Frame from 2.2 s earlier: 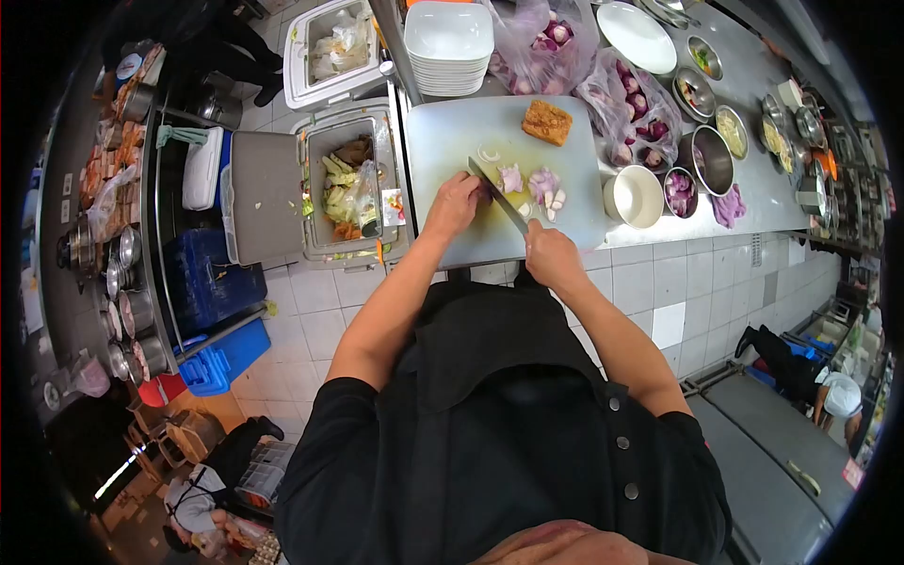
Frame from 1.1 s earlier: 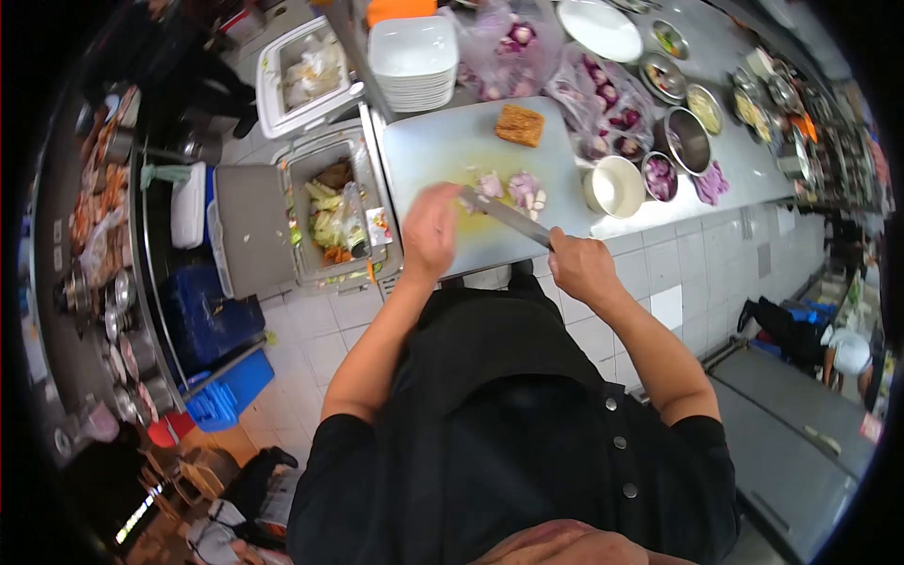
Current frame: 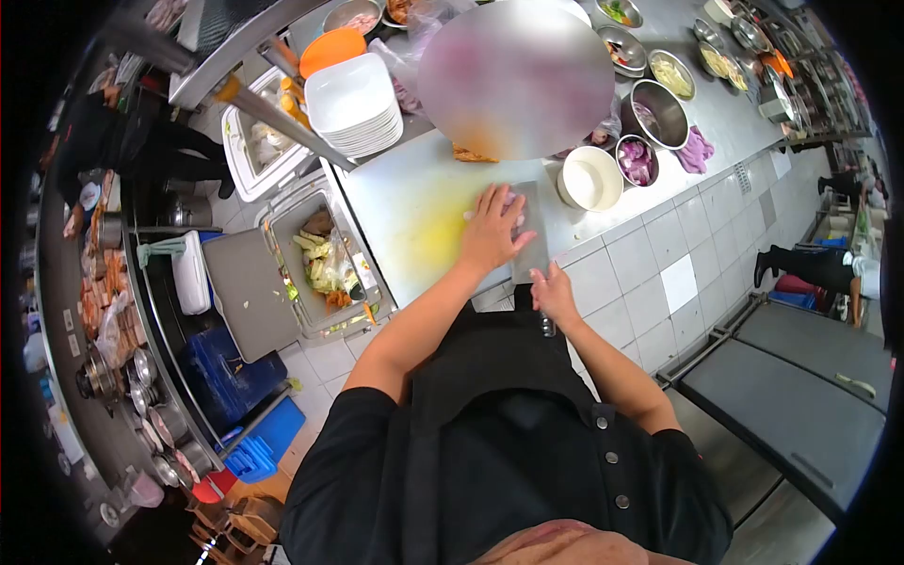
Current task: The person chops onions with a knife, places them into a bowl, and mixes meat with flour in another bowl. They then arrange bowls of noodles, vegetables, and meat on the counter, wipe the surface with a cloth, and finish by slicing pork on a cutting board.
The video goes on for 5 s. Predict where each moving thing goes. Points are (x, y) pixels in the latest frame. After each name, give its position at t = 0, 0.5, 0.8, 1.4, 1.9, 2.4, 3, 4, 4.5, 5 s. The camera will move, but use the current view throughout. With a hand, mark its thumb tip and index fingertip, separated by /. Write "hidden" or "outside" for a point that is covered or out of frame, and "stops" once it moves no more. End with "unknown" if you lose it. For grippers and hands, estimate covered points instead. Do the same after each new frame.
steel cleaver: (531, 243) (534, 222) (686, 162) (720, 147) (727, 147) (595, 204) (352, 273) hidden hidden hidden
chopped red onion pieces: (514, 212) (495, 186) (661, 109) (643, 120) (643, 120) (643, 120) hidden hidden hidden hidden
left hand: (532, 233)/(522, 194) (534, 174)/(524, 156) (705, 119)/(707, 106) (688, 92)/(687, 91) (665, 82)/(660, 79) (380, 279)/(391, 288) (295, 433)/(296, 432) (217, 455)/(215, 454) (174, 461)/(171, 459) (149, 455)/(146, 452)
right hand: (532, 267)/(536, 276) (548, 247)/(556, 249) (683, 175)/(683, 182) (715, 178)/(714, 185) (725, 180)/(723, 187) (625, 247)/(626, 246) (381, 304)/(379, 282) (150, 370)/(150, 365) (133, 364)/(133, 357) (118, 363)/(115, 361)

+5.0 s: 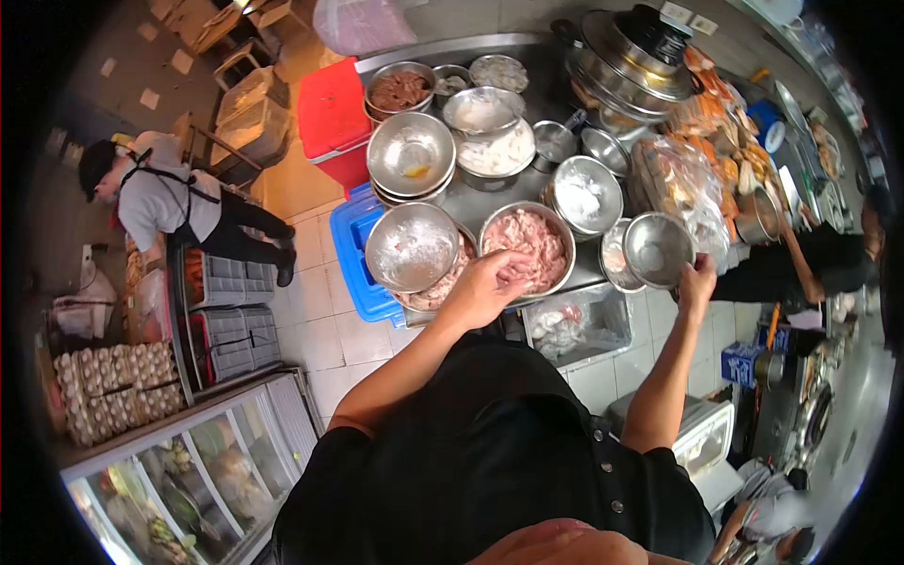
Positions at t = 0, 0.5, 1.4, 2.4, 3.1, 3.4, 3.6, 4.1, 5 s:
shallow steel mixing bowl: (658, 249) (424, 215) (354, 251) (468, 194) (400, 212) (445, 208) (482, 213) (554, 294) outside
white raw seafood pieces: hidden hidden (473, 117) (480, 208) (411, 216) (452, 213) hidden hidden hidden
handful of raw pork slices: hidden hidden hidden hidden (522, 235) (535, 205) (500, 216) (551, 292) outside
left hand: (525, 283)/(528, 257) (405, 245)/(391, 219) (343, 278)/(334, 258) (453, 213)/(449, 189) (386, 233)/(379, 207) (433, 220)/(428, 193) (474, 224)/(474, 196) (521, 292)/(534, 260) outside
right hand: (683, 260)/(688, 254) (484, 100)/(490, 92) (484, 128)/(473, 116) (521, 168)/(515, 162) (518, 239)/(521, 228) (528, 205)/(524, 192) (509, 216)/(498, 198) (552, 304)/(564, 295) outside

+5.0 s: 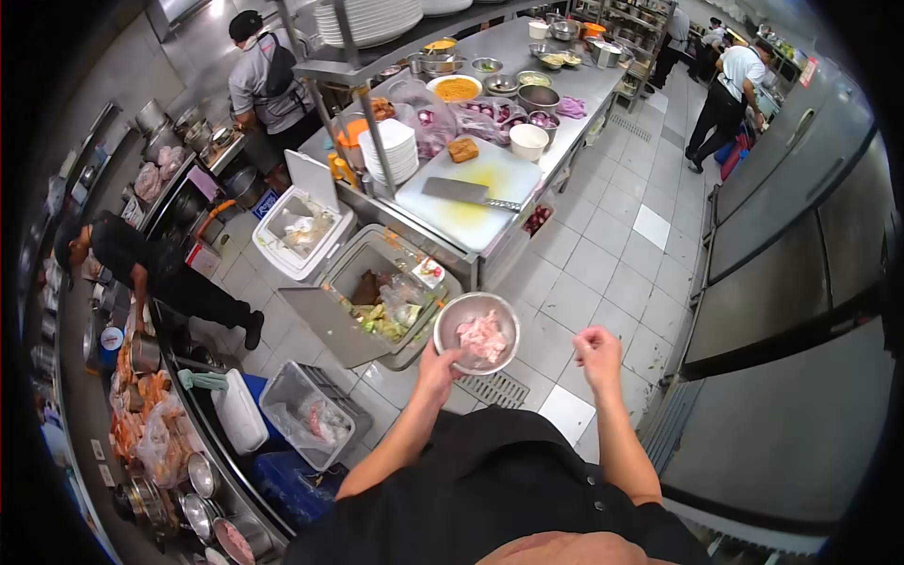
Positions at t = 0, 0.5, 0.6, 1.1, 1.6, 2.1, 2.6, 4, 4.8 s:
shallow steel mixing bowl: (476, 333) (596, 201) (610, 180) (648, 125) (633, 81) (624, 54) (626, 48) (639, 128) (588, 196)
handful of raw pork slices: (480, 338) (598, 205) (612, 184) (649, 127) (634, 83) (625, 54) (627, 48) (641, 130) (589, 198)
left hand: (458, 347)/(450, 325) (583, 199)/(578, 198) (598, 178)/(594, 178) (640, 122)/(636, 122) (627, 79)/(622, 80) (622, 52)/(615, 54) (626, 46)/(618, 50) (645, 131)/(639, 139) (595, 199)/(591, 207)
right hand: (576, 334)/(578, 337) (646, 377)/(648, 380) (649, 368)/(650, 374) (683, 277)/(682, 280) (654, 103)/(653, 105) (628, 48)/(628, 48) (607, 49)/(606, 49) (639, 126)/(636, 128) (588, 192)/(584, 195)

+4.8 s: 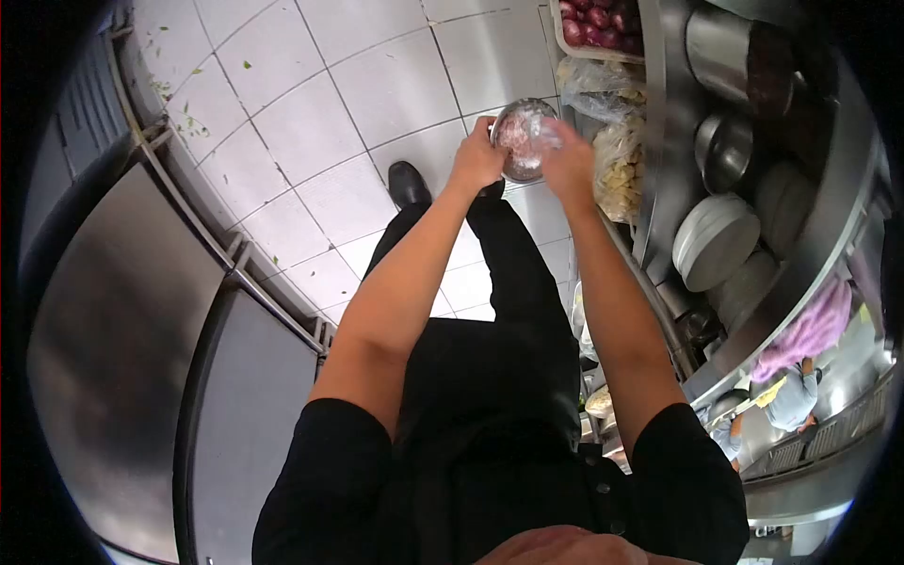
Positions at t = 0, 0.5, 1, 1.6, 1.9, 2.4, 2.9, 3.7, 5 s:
shallow steel mixing bowl: (527, 140) (524, 110) (536, 86) (542, 90) (535, 96) (525, 105) (611, 374) hidden hidden
handful of raw pork slices: (521, 138) (519, 105) (532, 83) (536, 81) (539, 96) (531, 104) (682, 546) hidden hidden
clear plastic bag of pale yellow pieces: (599, 90) (597, 88) (603, 88) (605, 86) (602, 86) (632, 92) hidden hidden hidden
pale yellow food pieces: hidden hidden hidden (551, 104) (532, 111) (523, 117) (601, 385) hidden hidden
left hand: (506, 146)/(495, 122) (507, 114)/(498, 98) (522, 86)/(511, 71) (525, 89)/(514, 70) (517, 92)/(510, 80) (499, 103)/(496, 86) (531, 363)/(557, 263) unknown
right hand: (542, 140)/(541, 122) (607, 80)/(613, 88) (611, 84)/(616, 86) (578, 96)/(588, 92) (575, 92)/(590, 87) (598, 115)/(607, 114) (666, 440)/(716, 405) unknown

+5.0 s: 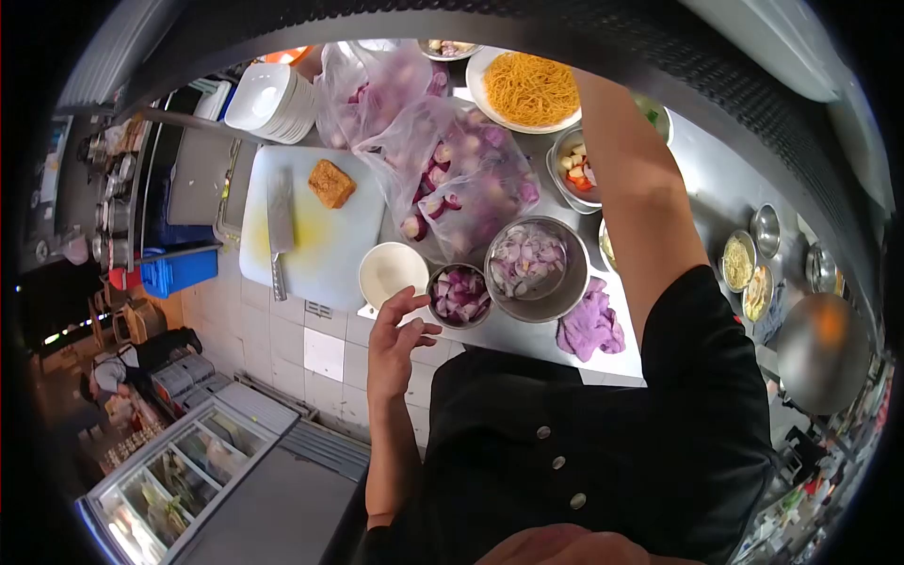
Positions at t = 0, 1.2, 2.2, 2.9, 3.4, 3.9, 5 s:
fried meat chunks: hidden (622, 179) (682, 147) (664, 141) (710, 191) (764, 215) (813, 232)
small steel bowl with chopped peppers: (653, 116) (653, 116) (653, 116) (649, 137) (703, 189) (755, 211) (810, 230)
left hand: (416, 318)/(411, 286) (550, 135)/(551, 123) (605, 43)/(600, 32) (626, 102)/(624, 104) (679, 161)/(677, 157) (732, 187)/(732, 180) (803, 227)/(801, 220)
right hand: (580, 32)/(582, 32) (717, 174)/(722, 168) (718, 120)/(724, 114) (708, 328)/(704, 328) (683, 391)/(681, 389) (622, 464)/(621, 465) (680, 450)/(680, 449)

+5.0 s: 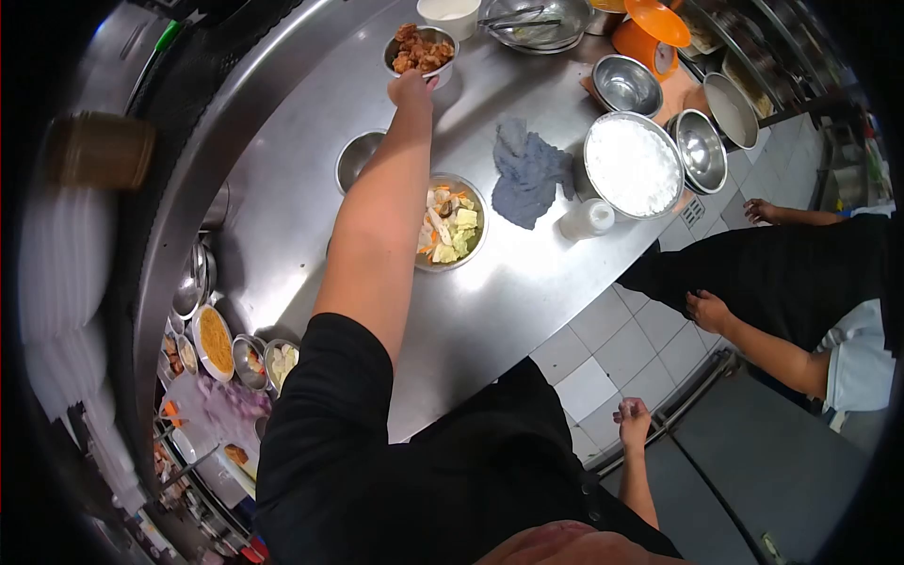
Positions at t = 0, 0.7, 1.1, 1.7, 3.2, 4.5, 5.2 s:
steel bowl of pale noodles: (363, 259) (363, 259) (349, 277) (436, 219) (520, 295) stops
white oval plate: hidden hidden hidden hidden (102, 386) (701, 275) (812, 274)
left hand: (416, 65)/(413, 64) (338, 287)/(335, 287) (331, 280)/(326, 284) (422, 223)/(412, 220) (100, 432)/(98, 424) (647, 320)/(634, 257) (800, 297)/(798, 249)
right hand: (623, 399)/(623, 399) (502, 302)/(501, 305) (529, 332)/(528, 334) (535, 355)/(534, 355) (457, 427)/(457, 426) (625, 412)/(625, 415) (637, 413)/(636, 414)

